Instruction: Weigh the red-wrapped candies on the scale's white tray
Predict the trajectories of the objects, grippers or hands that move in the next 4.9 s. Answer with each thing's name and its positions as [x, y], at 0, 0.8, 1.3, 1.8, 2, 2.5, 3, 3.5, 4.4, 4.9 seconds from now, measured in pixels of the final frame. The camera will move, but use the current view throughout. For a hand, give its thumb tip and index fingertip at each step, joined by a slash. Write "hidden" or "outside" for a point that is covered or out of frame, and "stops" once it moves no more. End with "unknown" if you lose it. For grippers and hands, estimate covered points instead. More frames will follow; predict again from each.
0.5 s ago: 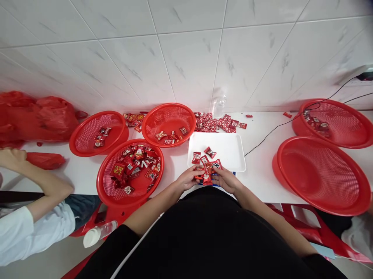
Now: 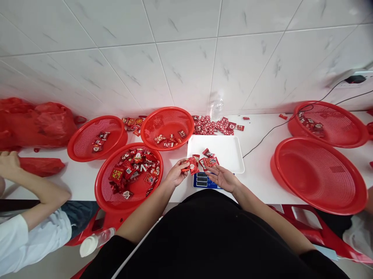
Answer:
small bunch of red-wrapped candies: [204, 158] [204, 158] [204, 158] [204, 159] [203, 159] [203, 152] [288, 155] [289, 161] [291, 173] [291, 173]
handful of red-wrapped candies: [192, 165] [197, 164] [198, 178] [179, 166] [179, 168] [182, 169] [184, 169] [203, 159] stops
left hand: [191, 163]/[187, 161] [201, 166]/[197, 160] [201, 173]/[200, 174] [179, 161]/[178, 162] [179, 163]/[178, 164] [182, 164]/[181, 166] [184, 163]/[183, 164] [204, 155]/[202, 154] [133, 182]/[115, 188] unknown
right hand: [215, 164]/[211, 166] [207, 169]/[205, 164] [203, 175]/[203, 169] [195, 168]/[194, 156] [197, 166]/[194, 157] [204, 154]/[202, 153] [286, 157]/[286, 155] [284, 158]/[297, 153] [235, 168]/[236, 160] [232, 169]/[231, 161]

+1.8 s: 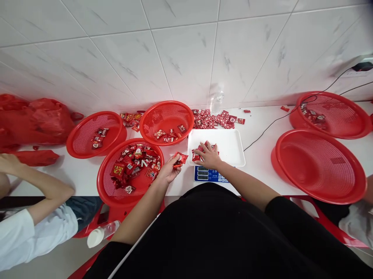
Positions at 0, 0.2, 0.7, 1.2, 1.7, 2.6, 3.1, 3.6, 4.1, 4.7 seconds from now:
small bunch of red-wrapped candies: [204, 153] [204, 153] [203, 146] [289, 147] [290, 153] [292, 164] stops
handful of red-wrapped candies: [180, 160] [179, 163] [182, 164] [185, 163] [203, 153] [206, 150] stops
bunch of red candy packets: hidden hidden hidden hidden hidden hidden hidden hidden [153, 177] [182, 159]
left hand: [179, 155]/[178, 156] [179, 158]/[178, 159] [182, 159]/[181, 160] [185, 158]/[183, 158] [204, 149]/[202, 148] [134, 178]/[116, 184] unknown
right hand: [195, 162]/[194, 151] [197, 160]/[194, 151] [205, 148]/[202, 147] [286, 149]/[286, 147] [284, 150]/[298, 145] [235, 161]/[236, 153] [232, 162]/[232, 155] [231, 162]/[230, 155] [232, 162]/[231, 156] [228, 162]/[226, 157]

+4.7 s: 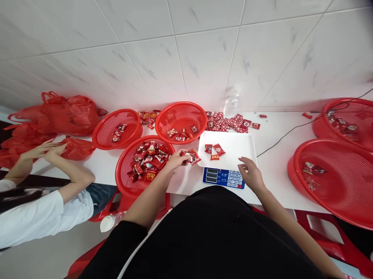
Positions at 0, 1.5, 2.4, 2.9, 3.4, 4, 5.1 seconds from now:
bunch of red candy packets: [192, 157] [219, 153] [219, 155] [215, 152] stops
left hand: [192, 156]/[188, 153] [213, 162]/[219, 161] [215, 164]/[217, 159] unknown
right hand: [240, 165]/[238, 160] [237, 169]/[233, 164] [236, 169]/[232, 164] [234, 170]/[231, 165] [234, 170]/[231, 165] [284, 219]/[247, 195] [228, 181]/[219, 171]

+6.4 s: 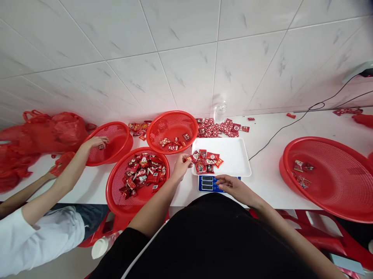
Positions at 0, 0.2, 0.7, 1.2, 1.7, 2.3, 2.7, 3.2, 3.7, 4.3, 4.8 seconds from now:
handful of red-wrapped candies: [212, 158] [212, 158] [210, 158] [208, 160] [226, 153] [314, 175] [311, 173] [307, 170] stops
few red-wrapped candies: [189, 161] [198, 169] [193, 169] [188, 171] [191, 170] [194, 166] [189, 165] hidden hidden hidden hidden
left hand: [191, 161]/[189, 156] [206, 173]/[204, 168] [199, 172]/[198, 169] [193, 173]/[191, 170] [196, 171]/[194, 169] [200, 164]/[198, 167] [194, 162]/[192, 165] [200, 161]/[195, 152] [206, 161]/[202, 155] [203, 165]/[204, 159] [207, 165]/[204, 157]
right hand: [219, 185]/[214, 179] [217, 184]/[214, 175] [206, 176]/[207, 161] [205, 169]/[202, 161] [225, 151]/[224, 150] [335, 175]/[330, 169] [297, 160]/[297, 156] [212, 172]/[207, 161] [205, 171]/[204, 153] [206, 169]/[203, 158] [210, 161]/[208, 160]

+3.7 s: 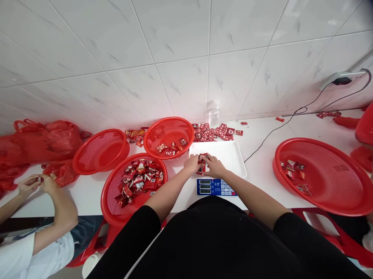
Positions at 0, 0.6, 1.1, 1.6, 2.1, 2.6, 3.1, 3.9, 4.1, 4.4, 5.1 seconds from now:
bunch of red candy packets: [202, 164] [203, 167] [204, 165] [208, 163] [210, 161] [208, 166] [210, 166] [255, 165] [288, 165] [310, 179] [306, 177]
left hand: [204, 164]/[200, 159] [201, 169]/[201, 163] [205, 168]/[202, 161] [206, 165]/[203, 162] [205, 166]/[206, 165] [203, 161]/[205, 160] [207, 163]/[208, 164] [203, 172]/[202, 163] [201, 171]/[201, 162] [197, 161]/[199, 163] [204, 161]/[202, 166]
right hand: [203, 174]/[201, 157] [204, 173]/[201, 162] [208, 165]/[205, 163] [210, 158]/[211, 157] [210, 156]/[213, 157] [211, 166]/[210, 167] [212, 165]/[210, 163] [260, 166]/[255, 163] [294, 167]/[292, 161] [340, 179]/[334, 179] [271, 158]/[265, 157]

